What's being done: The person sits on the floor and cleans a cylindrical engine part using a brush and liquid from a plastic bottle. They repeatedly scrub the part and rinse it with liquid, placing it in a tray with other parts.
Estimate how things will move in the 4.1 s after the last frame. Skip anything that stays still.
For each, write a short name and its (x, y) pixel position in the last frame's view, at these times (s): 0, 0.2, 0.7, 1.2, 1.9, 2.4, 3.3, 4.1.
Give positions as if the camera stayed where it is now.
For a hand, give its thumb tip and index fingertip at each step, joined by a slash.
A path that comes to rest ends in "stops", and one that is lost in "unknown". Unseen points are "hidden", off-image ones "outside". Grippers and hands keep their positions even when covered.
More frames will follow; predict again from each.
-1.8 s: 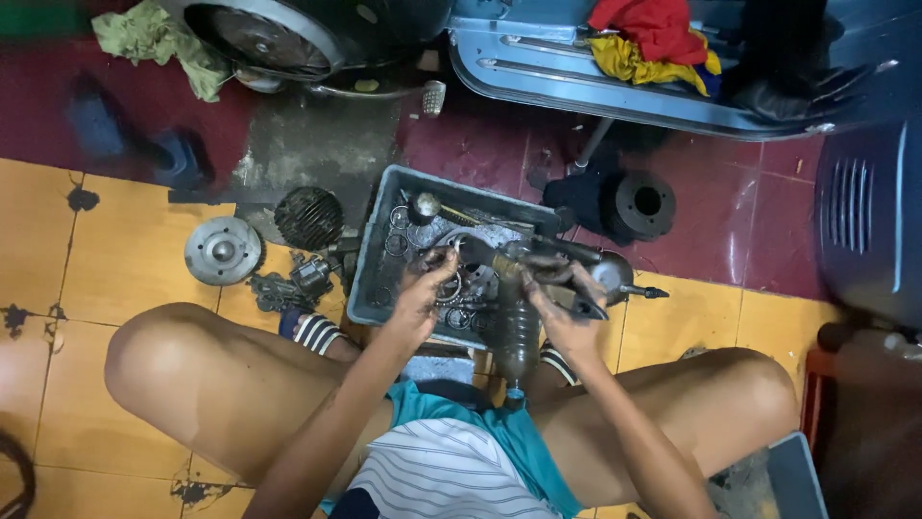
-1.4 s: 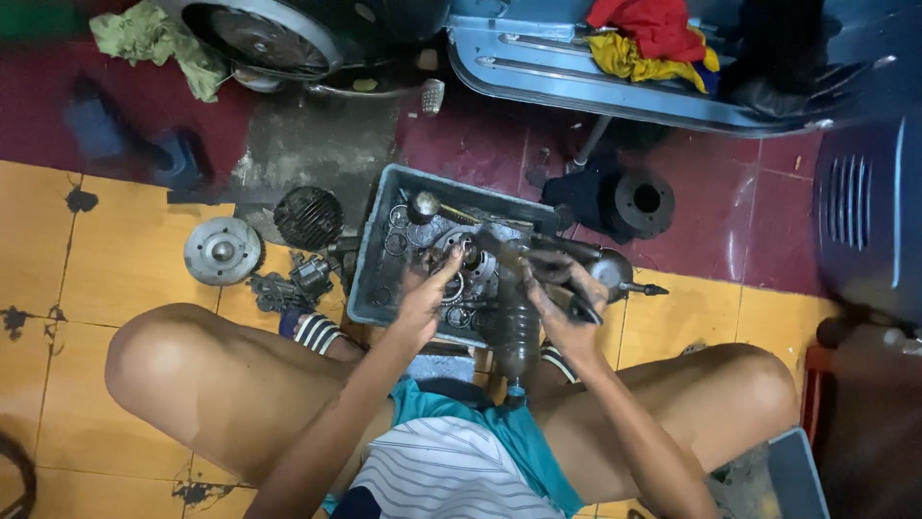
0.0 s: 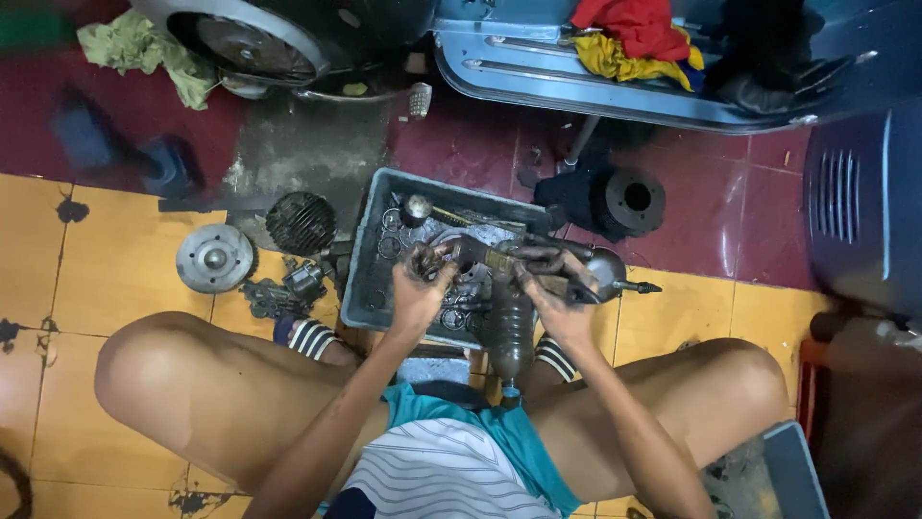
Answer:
paintbrush with brass ferrule: (519, 268) (508, 276) (516, 271) (518, 269) (523, 271) (514, 280) (538, 267) (529, 273)
left hand: (442, 277)/(431, 266) (440, 271)/(431, 261) (441, 276)/(432, 263) (443, 280)/(435, 265) (441, 278)/(434, 265) (442, 279)/(436, 264) (461, 274)/(451, 254) (452, 281)/(441, 268)
right hand: (509, 268)/(524, 268) (500, 272)/(521, 268) (519, 261)/(542, 257) (514, 267)/(534, 273) (517, 265)/(533, 268) (506, 282)/(521, 284) (529, 258)/(551, 262) (524, 267)/(540, 272)

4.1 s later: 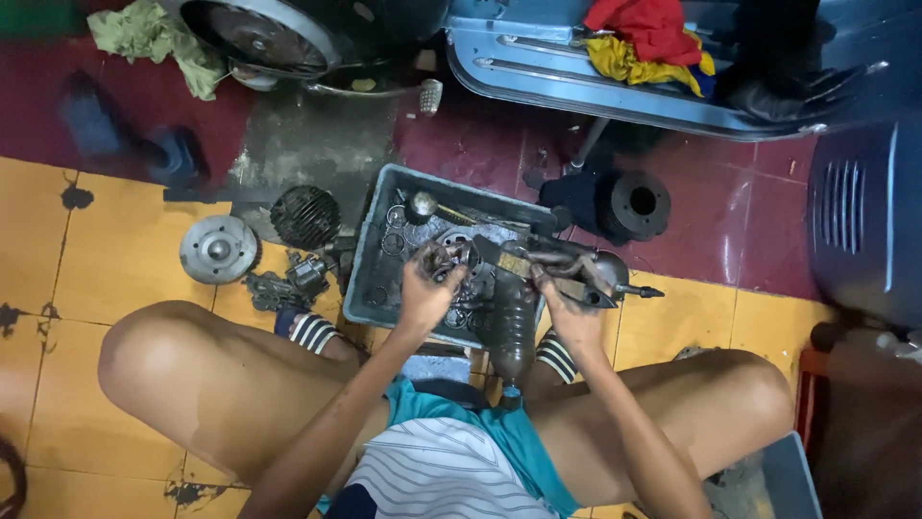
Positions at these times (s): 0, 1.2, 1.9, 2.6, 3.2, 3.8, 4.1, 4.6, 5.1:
paintbrush with brass ferrule: (536, 272) (528, 264) (478, 253) (429, 264) (430, 275) (423, 272) (443, 258) (547, 231) (510, 249)
small round metal engine part: (442, 261) (450, 260) (437, 262) (408, 284) (406, 272) (405, 257) (404, 249) (440, 233) (437, 249)
left hand: (457, 279)/(447, 266) (453, 276)/(445, 267) (441, 263)/(437, 257) (412, 287)/(406, 284) (406, 291)/(401, 290) (411, 272)/(400, 281) (399, 233)/(394, 243) (436, 229)/(429, 230) (451, 257)/(438, 252)
right hand: (531, 267)/(547, 272) (522, 293)/(521, 261) (478, 281)/(459, 254) (433, 295)/(423, 285) (432, 306)/(425, 297) (431, 306)/(421, 298) (452, 283)/(439, 259) (535, 231)/(542, 225) (509, 256)/(505, 248)

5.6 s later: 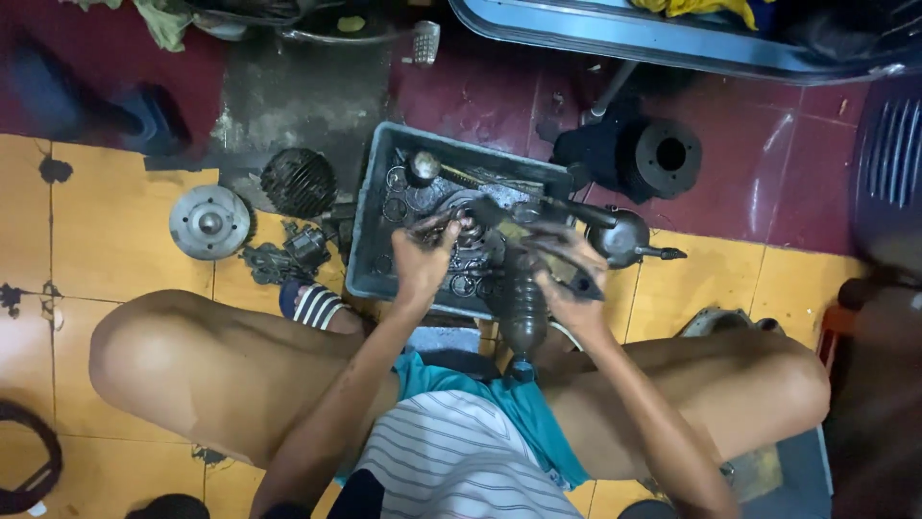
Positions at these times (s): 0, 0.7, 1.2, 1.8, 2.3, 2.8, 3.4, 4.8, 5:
paintbrush with brass ferrule: (533, 247) (532, 247) (517, 247) (515, 250) (506, 259) (520, 254) (518, 262) (540, 255) (528, 256)
small round metal engine part: (449, 228) (439, 216) (437, 221) (438, 220) (438, 222) (436, 223) stops
left hand: (449, 232)/(440, 231) (445, 223)/(429, 228) (460, 218)/(451, 217) (460, 221)/(451, 223) (457, 222)/(447, 223) (458, 222)/(446, 221) (440, 223)/(429, 226) (442, 215)/(438, 210) (442, 220)/(431, 221)
right hand: (522, 252)/(522, 247) (528, 249)/(530, 247) (518, 260)/(515, 253) (504, 266)/(504, 257) (496, 272)/(496, 257) (517, 264)/(515, 254) (518, 269)/(517, 258) (540, 251)/(542, 249) (532, 257)/(536, 255)

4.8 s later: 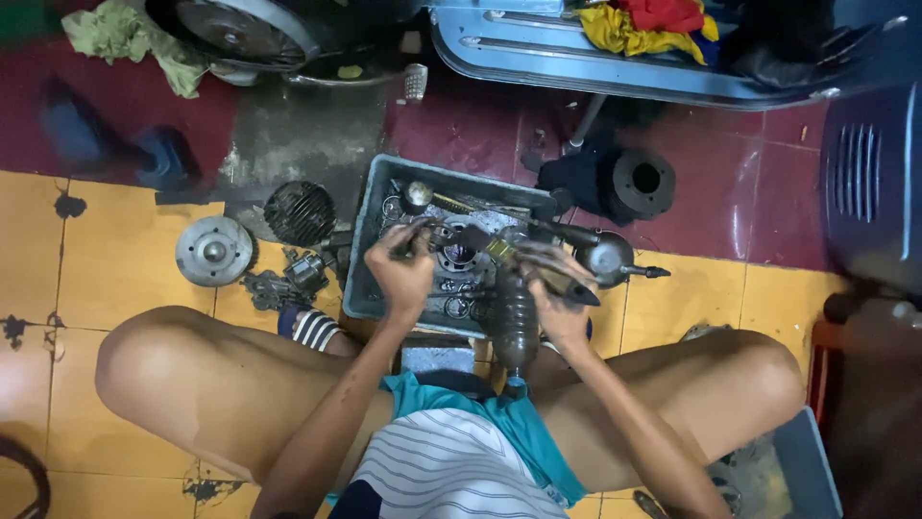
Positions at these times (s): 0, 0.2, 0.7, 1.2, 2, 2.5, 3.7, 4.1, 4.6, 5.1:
paintbrush with brass ferrule: (521, 262) (510, 264) (517, 259) (504, 269) (502, 259) (512, 273) (527, 257) (519, 275) (529, 265) (522, 270)
small round metal engine part: (419, 239) (421, 240) (421, 241) (452, 253) (458, 263) (431, 263) (435, 254) stops
left hand: (431, 231)/(427, 226) (432, 237)/(422, 238) (435, 234)/(424, 238) (462, 245)/(461, 240) (479, 258)/(471, 249) (457, 256)/(448, 249) (439, 268)/(433, 267) (441, 264)/(436, 263) (434, 265)/(431, 263) (433, 265)/(429, 265)
right hand: (521, 258)/(523, 258) (514, 264)/(517, 263) (515, 262)/(513, 260) (483, 279)/(482, 260) (492, 272)/(493, 254) (505, 282)/(508, 271) (520, 269)/(520, 265) (520, 277)/(519, 274) (527, 268)/(531, 279) (507, 281)/(513, 287)

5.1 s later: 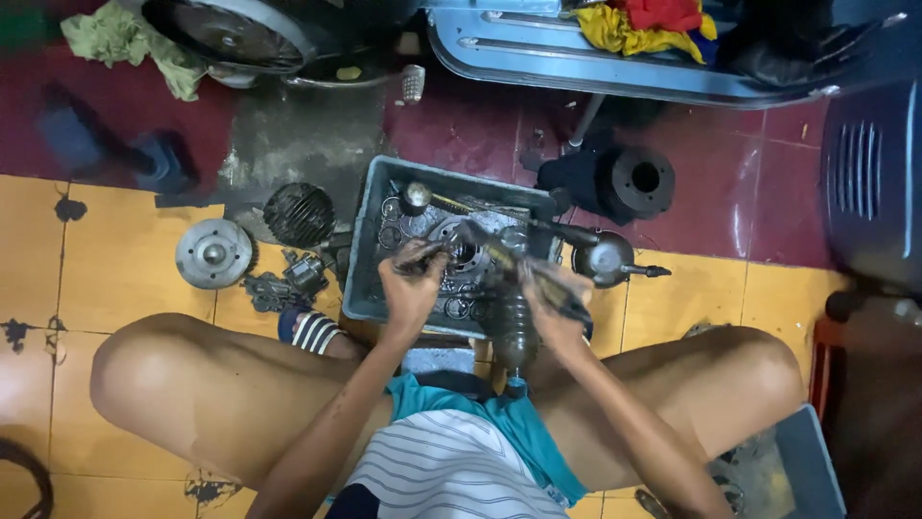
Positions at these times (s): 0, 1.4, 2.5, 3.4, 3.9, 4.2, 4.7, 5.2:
paintbrush with brass ferrule: (521, 270) (512, 271) (521, 265) (526, 245) (504, 250) (506, 251) (516, 272) (524, 266)
small round metal engine part: (431, 255) (433, 248) (436, 253) (434, 245) (470, 256) (469, 263) (437, 263) (437, 261)
left hand: (432, 266)/(429, 265) (438, 258)/(432, 255) (448, 250)/(446, 259) (445, 262)/(443, 266) (468, 261)/(465, 257) (473, 264)/(476, 256) (452, 263)/(445, 262) (455, 261)/(448, 258)
right hand: (507, 280)/(512, 286) (502, 278)/(507, 277) (515, 264)/(522, 272) (515, 246)/(518, 237) (491, 260)/(492, 245) (499, 271)/(490, 249) (514, 278)/(510, 277) (530, 263)/(523, 265)

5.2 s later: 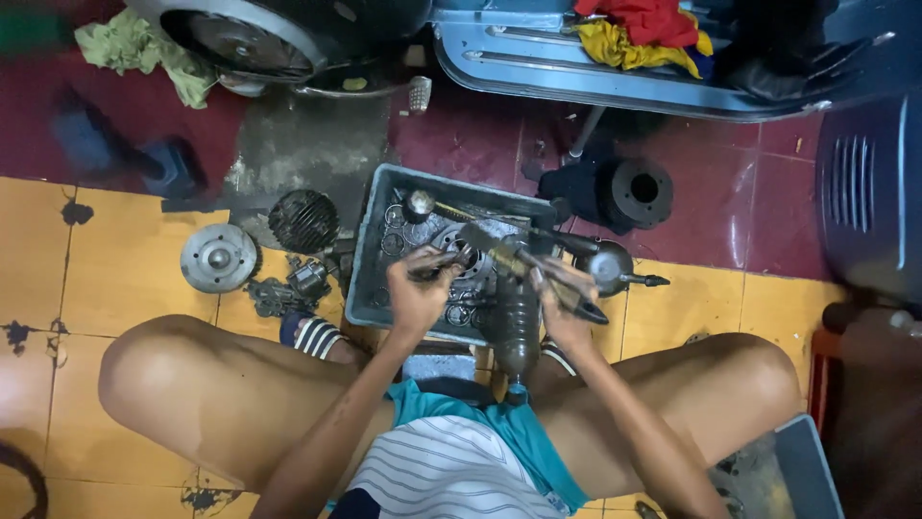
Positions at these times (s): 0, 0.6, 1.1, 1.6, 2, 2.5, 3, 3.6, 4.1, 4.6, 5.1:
paintbrush with brass ferrule: (527, 271) (520, 279) (516, 272) (512, 280) (503, 284) (496, 290) (506, 281) (506, 282) (502, 281) (532, 267) (502, 286)
small round metal engine part: (442, 265) (436, 262) (436, 258) (436, 259) (433, 259) (428, 260) (432, 256) (429, 256) (432, 259) (425, 257) (422, 253)
left hand: (460, 265)/(453, 262) (455, 263)/(449, 260) (444, 262)/(437, 262) (439, 263)/(436, 260) (449, 258)/(444, 254) (440, 262)/(434, 259) (438, 265)/(431, 260) (440, 259)/(429, 260) (437, 266)/(426, 267) (436, 261)/(431, 265) (426, 255)/(422, 257)
right hand: (534, 268)/(527, 270) (526, 276)/(519, 276) (512, 278)/(512, 268) (507, 300)/(506, 282) (500, 303)/(499, 287) (493, 311)/(491, 294) (502, 310)/(498, 288) (493, 298)/(498, 280) (492, 294)/(497, 291) (526, 271)/(529, 256) (495, 301)/(494, 292)

